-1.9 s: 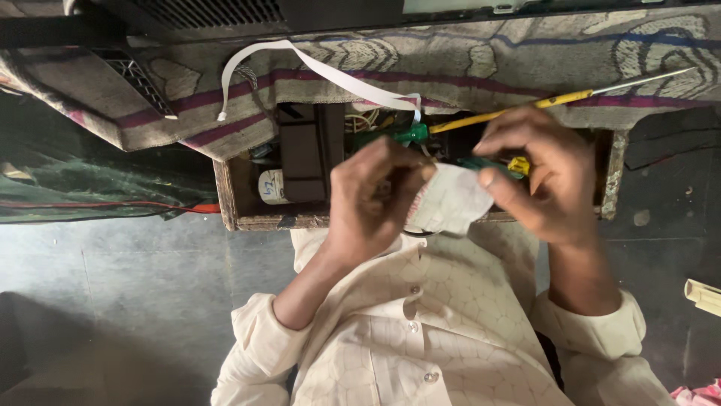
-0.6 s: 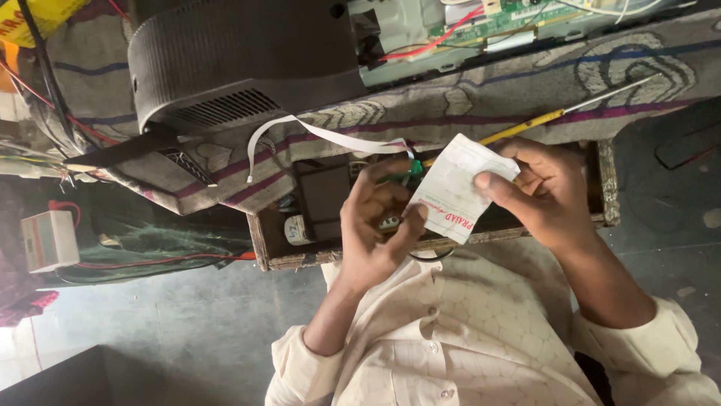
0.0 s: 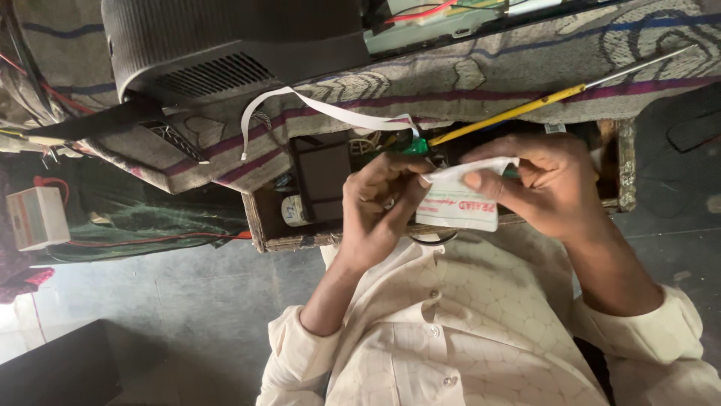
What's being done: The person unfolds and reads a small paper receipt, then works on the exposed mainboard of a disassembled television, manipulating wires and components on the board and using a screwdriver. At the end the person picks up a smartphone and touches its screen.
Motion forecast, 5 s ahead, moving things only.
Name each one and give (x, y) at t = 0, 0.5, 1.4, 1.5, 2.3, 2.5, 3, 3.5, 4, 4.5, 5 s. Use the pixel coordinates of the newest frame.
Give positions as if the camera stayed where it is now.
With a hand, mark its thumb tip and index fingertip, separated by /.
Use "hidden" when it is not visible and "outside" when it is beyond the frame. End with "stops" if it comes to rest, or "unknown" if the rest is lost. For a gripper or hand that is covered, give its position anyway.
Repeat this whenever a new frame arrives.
small white paper receipt: (462, 196) (467, 196) (464, 189) (465, 190) (467, 193) (469, 194) (473, 199) (466, 217) (438, 193) (455, 215) (422, 179)
left hand: (424, 182)/(427, 170) (417, 193)/(437, 179) (442, 192)/(436, 163) (443, 195)/(437, 163) (441, 191)/(441, 171) (441, 191)/(442, 172) (440, 190)/(443, 176) (447, 188)/(445, 178) (413, 165)/(409, 170) (444, 192)/(441, 184) (393, 157)/(387, 147)
right hand: (474, 186)/(467, 166) (501, 189)/(470, 181) (478, 173)/(475, 154) (482, 171)/(481, 154) (484, 167)/(482, 156) (484, 168)/(481, 156) (481, 165)/(480, 159) (464, 189)/(475, 187) (469, 184)/(470, 192) (470, 200)/(475, 193) (436, 231)/(445, 185)

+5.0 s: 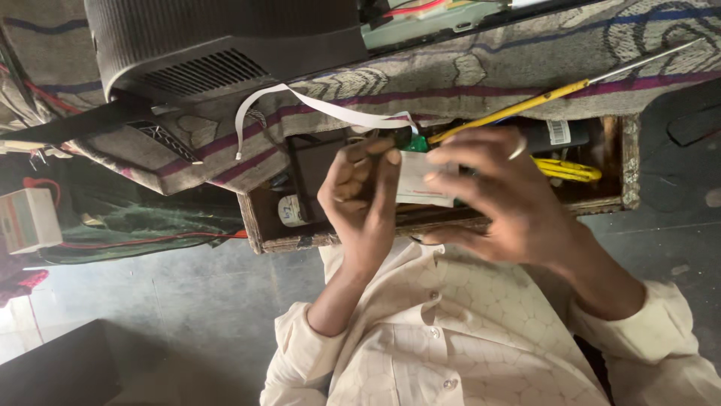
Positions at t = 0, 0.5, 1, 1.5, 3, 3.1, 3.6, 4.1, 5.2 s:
small white paper receipt: (421, 179) (446, 173) (449, 177) (461, 193) (451, 197) (454, 193) (452, 182) (460, 180) (475, 183)
left hand: (391, 157)/(385, 146) (430, 171)/(421, 167) (424, 165)/(424, 155) (424, 181)/(434, 165) (432, 170)/(432, 168) (438, 166)/(438, 182) (423, 159)/(437, 175) (434, 162)/(439, 177) (441, 173)/(444, 177)
right hand: (435, 232)/(445, 186) (467, 163)/(465, 149) (466, 172)/(465, 155) (469, 184)/(465, 166) (464, 188)/(451, 178) (466, 186)/(454, 176) (472, 174)/(463, 155) (486, 174)/(476, 168) (475, 194)/(480, 148)

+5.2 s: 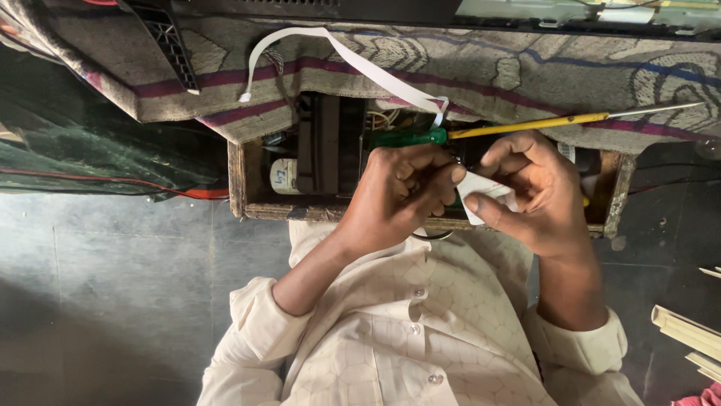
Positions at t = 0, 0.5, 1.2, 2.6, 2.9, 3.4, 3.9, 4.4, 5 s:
small white paper receipt: (482, 192) (476, 194) (476, 211) (481, 155) (472, 162) (457, 172) (455, 190) (459, 180) (467, 179)
left hand: (458, 175)/(456, 179) (467, 189)/(450, 196) (462, 184)/(450, 194) (452, 183)/(447, 182) (460, 195)/(436, 204) (440, 177)/(436, 162) (425, 181)/(449, 174) (448, 180)/(440, 181) (463, 176)/(433, 177)
right hand: (475, 202)/(490, 159) (480, 191)/(478, 166) (479, 191)/(476, 186) (484, 170)/(499, 124) (476, 181)/(484, 142) (465, 189)/(467, 180) (475, 190)/(470, 176) (471, 188)/(475, 171) (478, 179)/(477, 166)

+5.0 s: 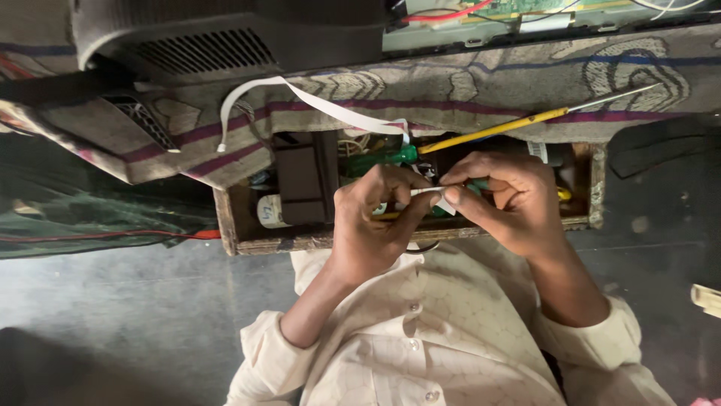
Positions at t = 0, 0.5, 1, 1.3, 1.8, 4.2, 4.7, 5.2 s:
small white paper receipt: (439, 197) (442, 204) (439, 187) (431, 191) (450, 188) hidden hidden (448, 180)
left hand: (433, 196)/(403, 201) (434, 200)/(391, 212) (424, 188)/(403, 189) (420, 208)/(417, 189) (418, 207)/(413, 198) (435, 192)/(423, 174) (450, 194)/(438, 177) (407, 198)/(400, 178)
right hand: (453, 195)/(449, 182) (469, 189)/(463, 186) (451, 189)/(452, 180) (441, 193)/(441, 186) (479, 173)/(480, 163) unknown

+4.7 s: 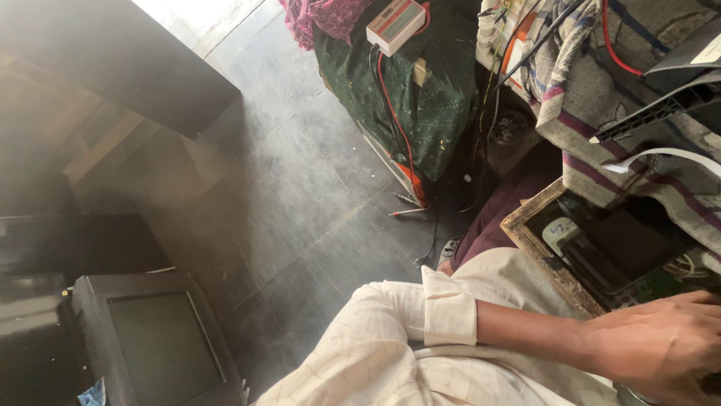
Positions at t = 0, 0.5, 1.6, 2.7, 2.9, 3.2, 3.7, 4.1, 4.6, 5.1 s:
small white paper receipt: hidden outside outside outside outside outside outside (720, 373) (713, 375) outside
left hand: (720, 403)/outside outside outside outside (718, 358)/outside (705, 349)/outside (702, 362)/outside (703, 361)/outside (702, 366)/outside (707, 346)/outside

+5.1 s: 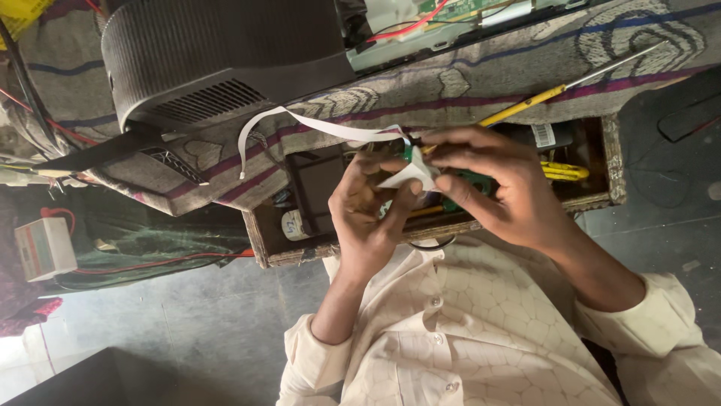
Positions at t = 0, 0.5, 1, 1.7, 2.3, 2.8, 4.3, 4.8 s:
small white paper receipt: (412, 173) (432, 186) (441, 184) (423, 185) (434, 196) (461, 163) (432, 183) (431, 183)
left hand: (416, 187)/(402, 165) (422, 184)/(425, 172) (433, 189)/(430, 181) (397, 182)/(393, 179) (421, 200)/(420, 192) (415, 202)/(412, 196) stops
right hand: (437, 184)/(430, 160) (445, 180)/(442, 174) (450, 190)/(448, 180) (452, 193)/(457, 172) (443, 189)/(442, 185) (468, 149)/(473, 146) (468, 73)/(461, 47) (457, 78)/(456, 41)

